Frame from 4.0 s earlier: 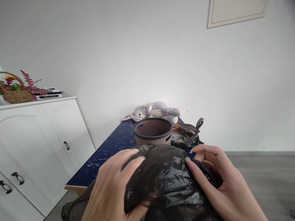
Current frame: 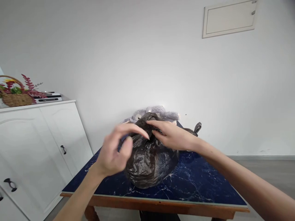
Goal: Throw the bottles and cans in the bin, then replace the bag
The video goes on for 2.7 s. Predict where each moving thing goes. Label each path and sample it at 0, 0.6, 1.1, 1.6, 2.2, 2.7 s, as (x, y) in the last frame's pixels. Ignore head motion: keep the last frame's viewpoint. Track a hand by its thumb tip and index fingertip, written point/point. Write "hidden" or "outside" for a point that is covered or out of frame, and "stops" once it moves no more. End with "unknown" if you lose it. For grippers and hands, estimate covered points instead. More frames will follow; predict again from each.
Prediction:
open black trash bag: (148, 155) (141, 148) (144, 149) (145, 153) (189, 154) (200, 149)
gray-brown plastic waste bin: (141, 151) (143, 166) (143, 166) (144, 167) (184, 166) (194, 162)
left hand: (133, 139)/(143, 133) (120, 126)/(125, 133) (121, 143)/(117, 132) (133, 178)/(121, 152) (122, 171)/(119, 163) (120, 173)/(122, 170)
right hand: (152, 131)/(142, 124) (145, 113)/(139, 124) (153, 122)/(152, 121) (154, 149)/(148, 144) (198, 153)/(195, 148) (173, 204)/(165, 185)

